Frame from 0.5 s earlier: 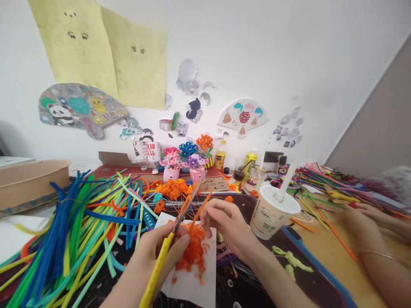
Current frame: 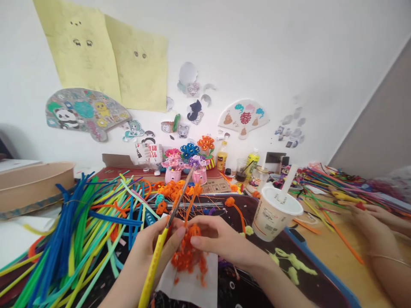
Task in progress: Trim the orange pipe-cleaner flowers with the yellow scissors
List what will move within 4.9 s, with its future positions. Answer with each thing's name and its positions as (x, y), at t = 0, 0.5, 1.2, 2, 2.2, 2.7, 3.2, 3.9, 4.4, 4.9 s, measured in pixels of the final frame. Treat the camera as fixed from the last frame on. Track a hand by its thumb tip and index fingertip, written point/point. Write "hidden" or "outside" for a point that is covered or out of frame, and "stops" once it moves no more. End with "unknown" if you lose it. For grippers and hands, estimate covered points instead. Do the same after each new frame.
yellow-handled scissors: (166, 229) (164, 226) (161, 228) (136, 218) (139, 219) (150, 226) (150, 227) (130, 220) (139, 223) (146, 224)
orange pipe-cleaner flower: (192, 229) (192, 229) (192, 231) (196, 238) (196, 241) (201, 244) (204, 247) (195, 243) (193, 251) (195, 265)
left hand: (191, 228)/(181, 242) (189, 229)/(179, 228) (186, 225)/(179, 234) (167, 209)/(160, 231) (169, 209)/(163, 232) (180, 215)/(169, 237) (181, 218)/(170, 241) (161, 209)/(149, 233) (171, 212)/(158, 238) (177, 215)/(161, 246)
right hand: (188, 244)/(180, 235) (184, 248)/(185, 234) (185, 242)/(183, 234) (195, 255)/(183, 221) (196, 259)/(181, 224) (209, 267)/(188, 219) (211, 272)/(191, 217) (188, 255)/(180, 238) (191, 260)/(172, 244) (195, 273)/(175, 263)

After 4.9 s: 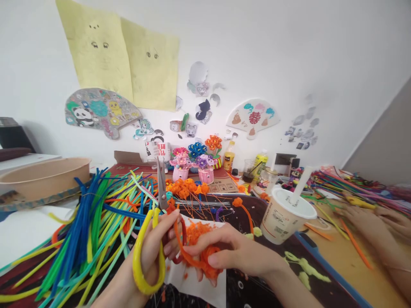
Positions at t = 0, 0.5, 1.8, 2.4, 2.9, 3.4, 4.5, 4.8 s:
yellow-handled scissors: (161, 217) (170, 218) hidden (158, 209) (147, 205) (159, 213) (170, 216) (166, 213)
orange pipe-cleaner flower: (207, 259) (204, 269) (208, 252) (204, 238) (201, 239) (215, 232) (216, 250) (218, 250)
left hand: (189, 210)/(173, 239) (196, 215)/(182, 236) unknown
right hand: (208, 267)/(188, 257) (212, 285)/(192, 268) (213, 277)/(200, 244) (200, 263)/(198, 231) (193, 259)/(191, 241) (197, 241)/(202, 241) (200, 279)/(198, 269) (203, 275)/(199, 266)

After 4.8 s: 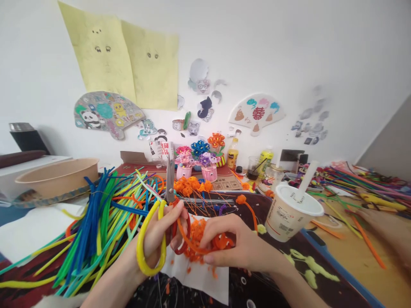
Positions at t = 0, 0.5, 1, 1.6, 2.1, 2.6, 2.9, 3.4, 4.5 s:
yellow-handled scissors: (167, 209) (160, 208) (147, 205) (140, 202) (177, 215) (161, 212) (162, 212) (164, 212) (166, 213)
orange pipe-cleaner flower: (218, 245) (216, 249) (217, 242) (209, 244) (219, 206) (205, 218) (202, 221) (203, 224) (204, 220)
left hand: (191, 202)/(187, 221) (187, 198)/(172, 228) (169, 190)/(177, 207) (174, 192)/(173, 208) (191, 212)/(188, 220) (188, 207)/(188, 213) (191, 210)/(188, 216) (197, 213)/(195, 207) (197, 213)/(192, 216)
right hand: (202, 268)/(199, 260) (204, 280)/(200, 269) (203, 267)/(202, 257) (213, 267)/(198, 236) (213, 218)/(219, 203) (202, 231)/(199, 212) (200, 235)/(191, 210) (205, 237)/(191, 206) (203, 236)/(193, 211)

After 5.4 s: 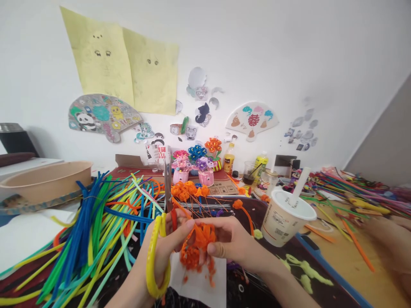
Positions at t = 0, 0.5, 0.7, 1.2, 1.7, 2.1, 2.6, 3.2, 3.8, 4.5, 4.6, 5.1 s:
yellow-handled scissors: (166, 219) (165, 216) (166, 215) (166, 217) (184, 229) (190, 235) stops
orange pipe-cleaner flower: (203, 236) (202, 244) (203, 244) (203, 246) (220, 209) (219, 212) (219, 212) (218, 213) (216, 215) (217, 219) stops
left hand: (197, 219)/(189, 224) (194, 217)/(190, 222) (197, 219)/(190, 221) (194, 213)/(190, 215) (198, 232)/(189, 234) (198, 235)/(193, 242) (197, 238)/(191, 247) (197, 238)/(192, 242) (195, 236)/(191, 241) (195, 242)/(190, 247) (197, 242)/(192, 248) (194, 243)/(190, 250)
right hand: (205, 253)/(187, 225) (202, 268)/(184, 248) (202, 267)/(185, 252) (208, 252)/(187, 241) (212, 219)/(220, 205) (207, 223)/(215, 207) (206, 224)/(214, 209) (206, 224)/(213, 209) (204, 225)/(210, 213) (220, 206)/(217, 209) (218, 208)/(216, 212) (217, 211)/(212, 213)

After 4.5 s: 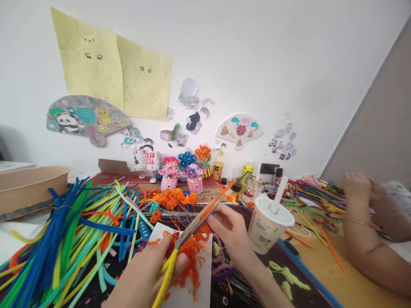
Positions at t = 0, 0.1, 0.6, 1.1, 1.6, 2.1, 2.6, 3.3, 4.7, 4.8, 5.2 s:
orange pipe-cleaner flower: (203, 228) (202, 230) (201, 231) (200, 225) (203, 221) (203, 220) (204, 220) (201, 222) (205, 218) stops
right hand: (206, 215)/(203, 218) (204, 217)/(202, 221) (203, 220)/(198, 222) (193, 231)/(192, 219) (195, 227)/(195, 217) (196, 225)/(196, 218) (197, 225)/(197, 218) (193, 231)/(193, 221) (199, 221)/(199, 215) stops

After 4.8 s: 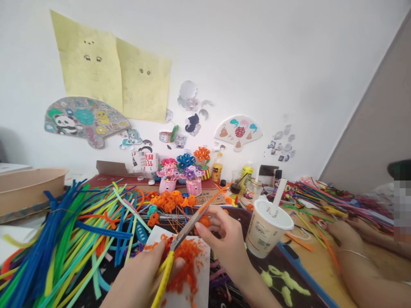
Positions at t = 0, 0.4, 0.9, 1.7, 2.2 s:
right hand: (196, 225)/(197, 219) (196, 223)/(198, 218) (195, 226)/(197, 218) (193, 228)/(193, 219) (206, 215)/(206, 218)

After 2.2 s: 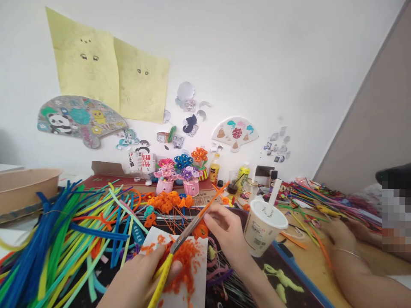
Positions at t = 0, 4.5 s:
orange pipe-cleaner flower: (200, 228) (196, 237)
right hand: (204, 215)/(203, 219) (199, 224)/(199, 228)

